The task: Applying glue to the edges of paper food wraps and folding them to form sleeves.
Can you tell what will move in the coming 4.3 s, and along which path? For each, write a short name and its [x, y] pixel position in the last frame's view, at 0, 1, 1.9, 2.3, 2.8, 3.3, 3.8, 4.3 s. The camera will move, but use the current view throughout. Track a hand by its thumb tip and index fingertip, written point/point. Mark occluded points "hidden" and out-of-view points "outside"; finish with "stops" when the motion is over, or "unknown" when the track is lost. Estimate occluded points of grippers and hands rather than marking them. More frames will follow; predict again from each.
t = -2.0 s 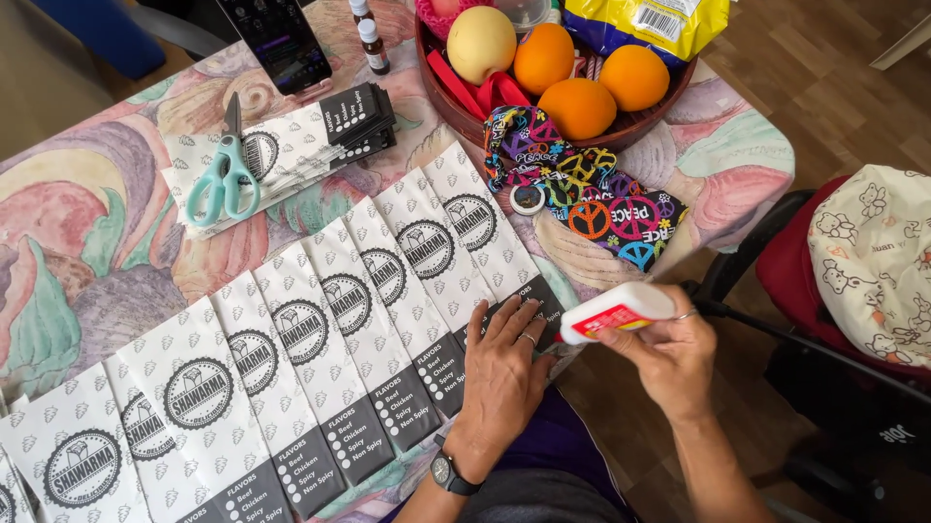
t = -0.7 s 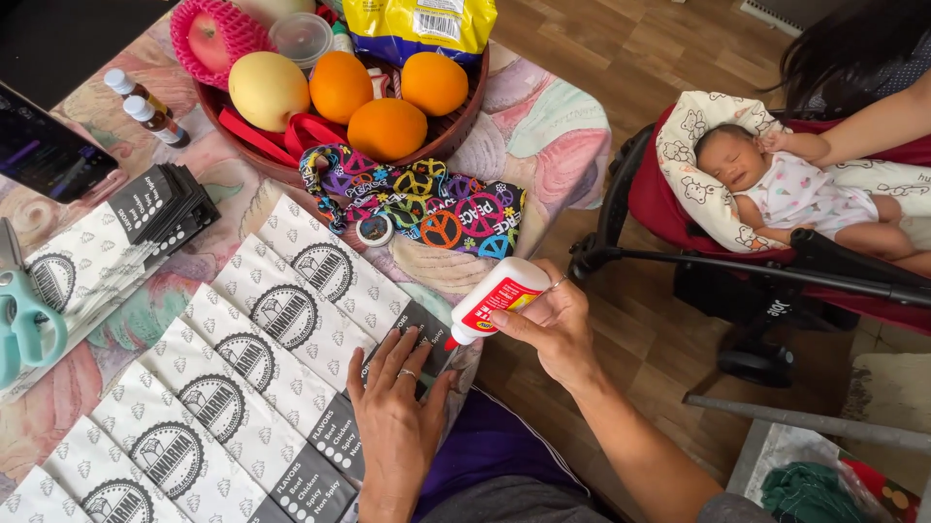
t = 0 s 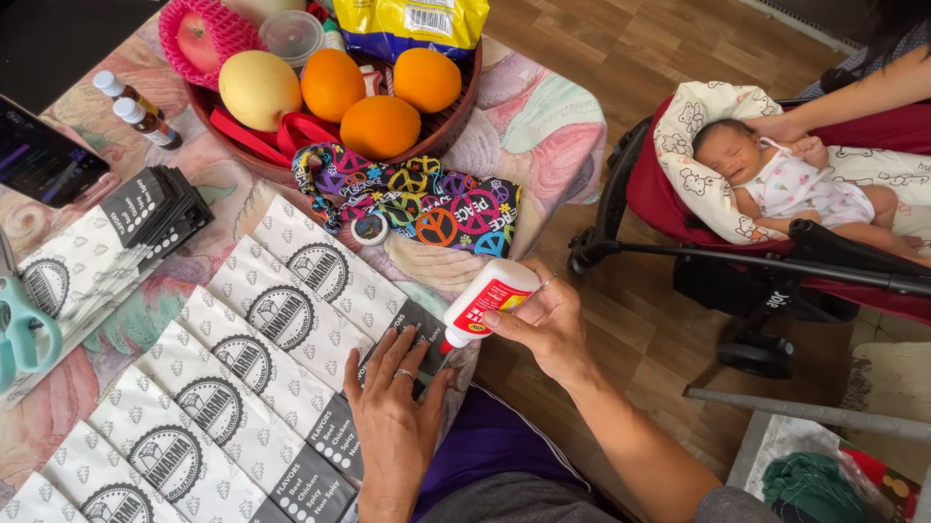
white glue bottle with red label: [489, 302] [493, 307] [480, 326] [486, 320] [508, 298] [497, 304] [470, 344] [466, 344]
left hand: [448, 369]/[427, 344] [450, 374]/[423, 348] [409, 370]/[419, 355] [400, 376]/[418, 354] [407, 358]/[414, 351] [395, 399]/[388, 395] [411, 420]/[387, 395] [411, 432]/[385, 398]
right hand: [487, 318]/[501, 283] [491, 325]/[505, 286] [481, 343]/[494, 304] [489, 337]/[502, 297] [514, 309]/[531, 276] [504, 313]/[516, 279] [474, 361]/[485, 319] [468, 361]/[480, 320]

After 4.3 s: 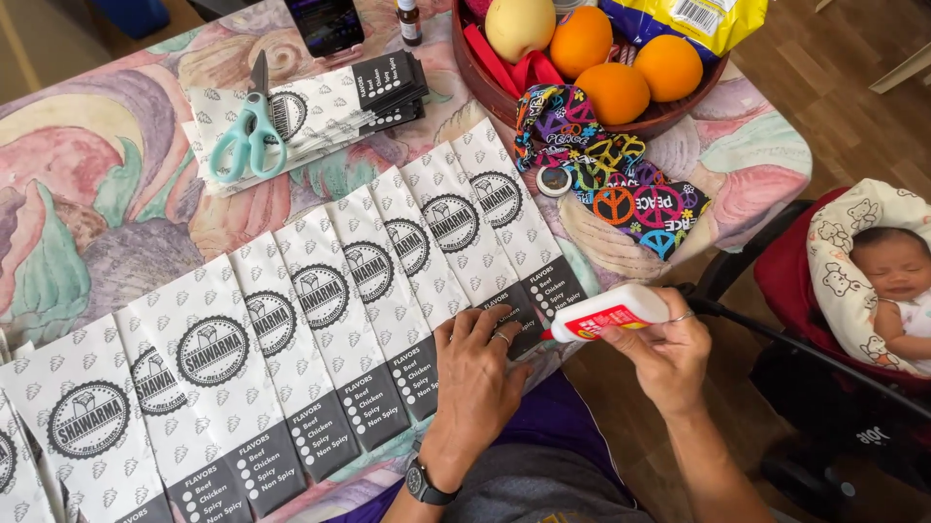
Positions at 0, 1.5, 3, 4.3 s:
white glue bottle with red label: [608, 314] [576, 327] [522, 354] [539, 344]
left hand: [524, 367]/[518, 327] [498, 336]/[516, 327] [481, 397]/[474, 364] [446, 378]/[475, 356]
right hand: [606, 329]/[630, 299] [578, 341]/[597, 313] [523, 370]/[534, 335] [542, 360]/[556, 323]

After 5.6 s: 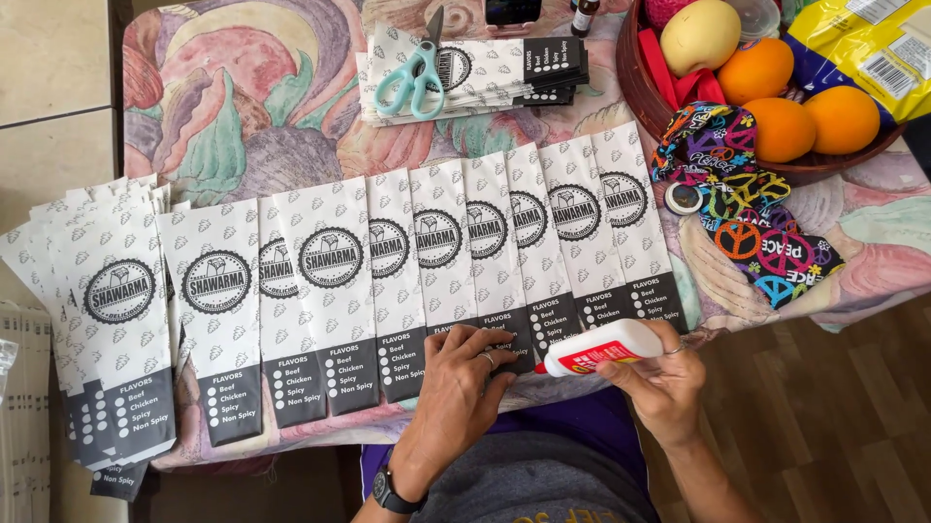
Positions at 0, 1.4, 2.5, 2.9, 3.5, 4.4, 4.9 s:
white glue bottle with red label: [601, 349] [512, 362] [549, 352] [531, 360] [543, 352] [521, 352] [433, 369]
left hand: [512, 375]/[516, 359] [454, 404]/[461, 369] [463, 378]/[464, 354] [453, 383]/[464, 358] [436, 381]/[462, 358] [391, 379]/[396, 369] [399, 405]/[397, 375]
right hand: [604, 366]/[622, 334] [513, 382]/[527, 345] [551, 370]/[563, 338] [532, 378]/[546, 342] [546, 370]/[561, 336] [525, 371]/[539, 331] [432, 390]/[443, 352]

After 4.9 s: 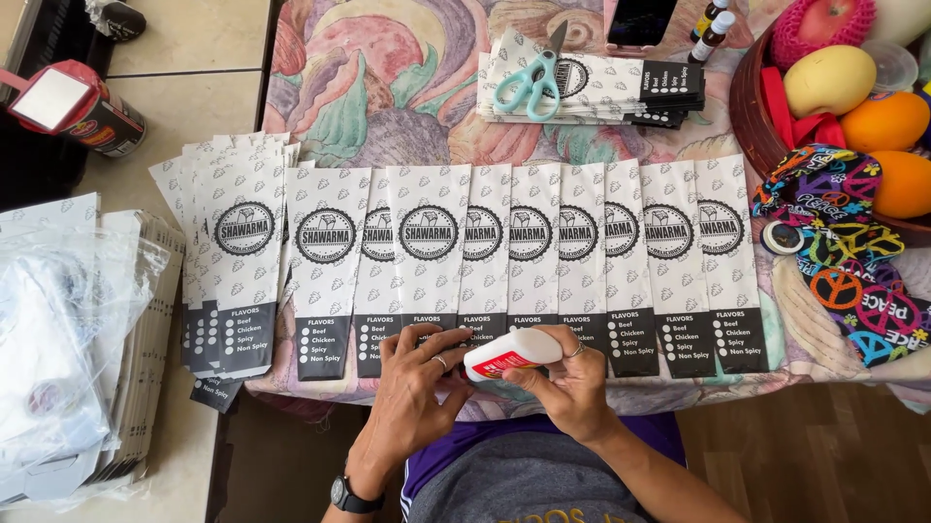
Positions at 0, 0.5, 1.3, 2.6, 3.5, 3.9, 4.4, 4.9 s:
white glue bottle with red label: [511, 354] [552, 353] [556, 348] [458, 351] [482, 352] [491, 350] [418, 358] [418, 356]
left hand: [471, 383]/[475, 354] [472, 371]/[472, 354] [427, 349]/[427, 338] [420, 382]/[416, 348] [388, 366]/[417, 348] [391, 366]/[417, 349] [363, 385]/[360, 362] [363, 395]/[356, 363]
right hand: [507, 374]/[522, 341] [554, 372]/[570, 338] [558, 365]/[576, 329] [454, 374]/[468, 340] [481, 373]/[495, 340] [491, 370]/[503, 334] [417, 382]/[430, 348] [415, 382]/[429, 345]

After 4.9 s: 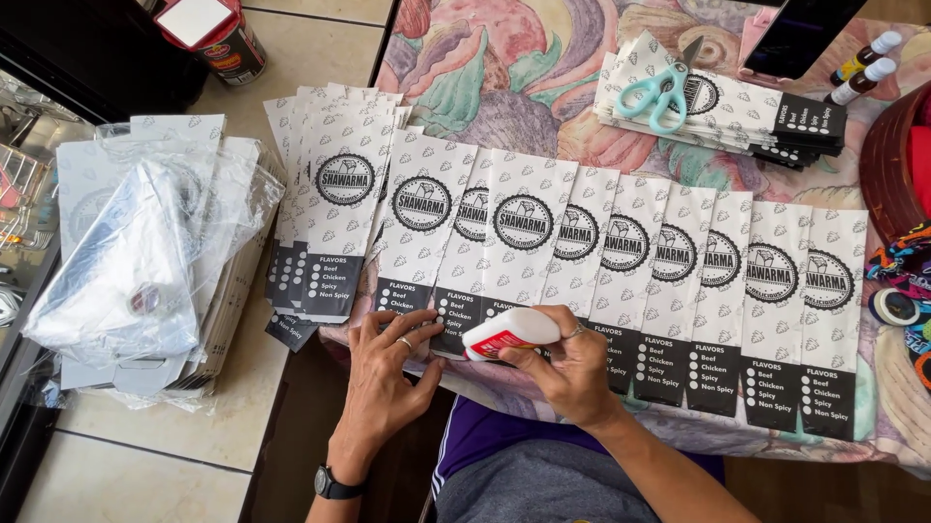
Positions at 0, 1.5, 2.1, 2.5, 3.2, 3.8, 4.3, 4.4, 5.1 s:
white glue bottle with red label: [509, 334] [473, 329] [461, 320] [431, 313] [439, 316] [430, 319] [408, 313] [426, 315] [839, 352]
left hand: [442, 360]/[442, 327] [419, 342]/[438, 340] [389, 337]/[390, 327] [373, 334]/[380, 316] [382, 355]/[382, 316] [385, 346]/[383, 316] [370, 339]/[385, 320] [367, 338]/[385, 316] [406, 298]/[405, 290]
right hand: [503, 358]/[522, 326] [468, 345]/[487, 317] [456, 335]/[473, 306] [424, 329]/[444, 299] [433, 333]/[450, 306] [428, 335]/[446, 306] [406, 329]/[425, 299] [424, 332]/[442, 303] [871, 342]/[887, 333]

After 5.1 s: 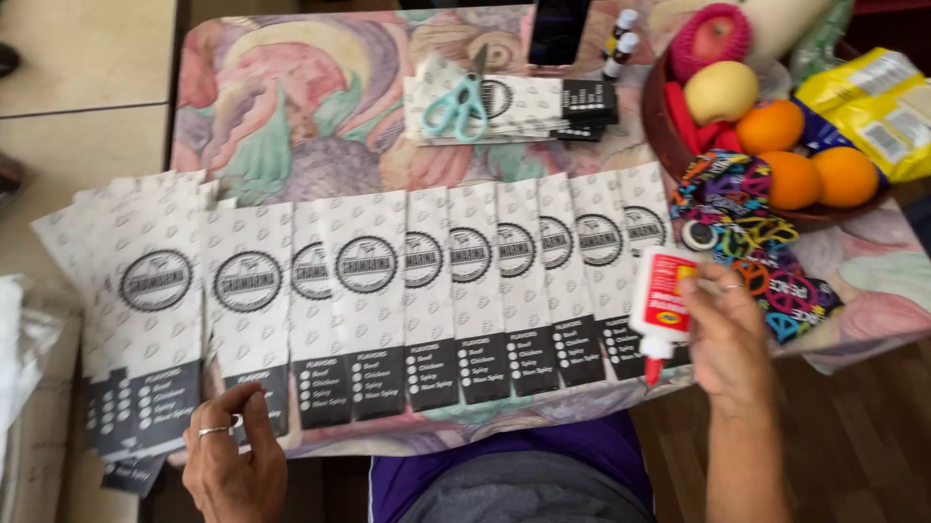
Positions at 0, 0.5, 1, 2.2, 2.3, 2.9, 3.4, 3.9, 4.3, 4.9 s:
white glue bottle with red label: [663, 302] [841, 290] [888, 292] stops
black-and-white shawarma paper wrap: [647, 235] [647, 235] [647, 235] [673, 265] [673, 265] [674, 263] [675, 264] [682, 264] [693, 267] [700, 266]
left hand: [254, 396]/[252, 387] [514, 347]/[480, 385] [657, 368]/[648, 367] [687, 369]/[687, 369] [694, 368]/[689, 370] [683, 359]/[688, 354] [694, 358]/[693, 340] [670, 361]/[693, 352] [670, 368]/[678, 351] [650, 381]/[647, 369]
right hand: [683, 285]/[693, 272] [866, 271]/[862, 271] [818, 314]/[822, 317] [727, 364]/[726, 354] [729, 363]/[723, 357] [719, 344]/[735, 334] [727, 343]/[734, 336] [749, 339]/[738, 331] [739, 346]/[738, 326] [674, 376]/[676, 363]

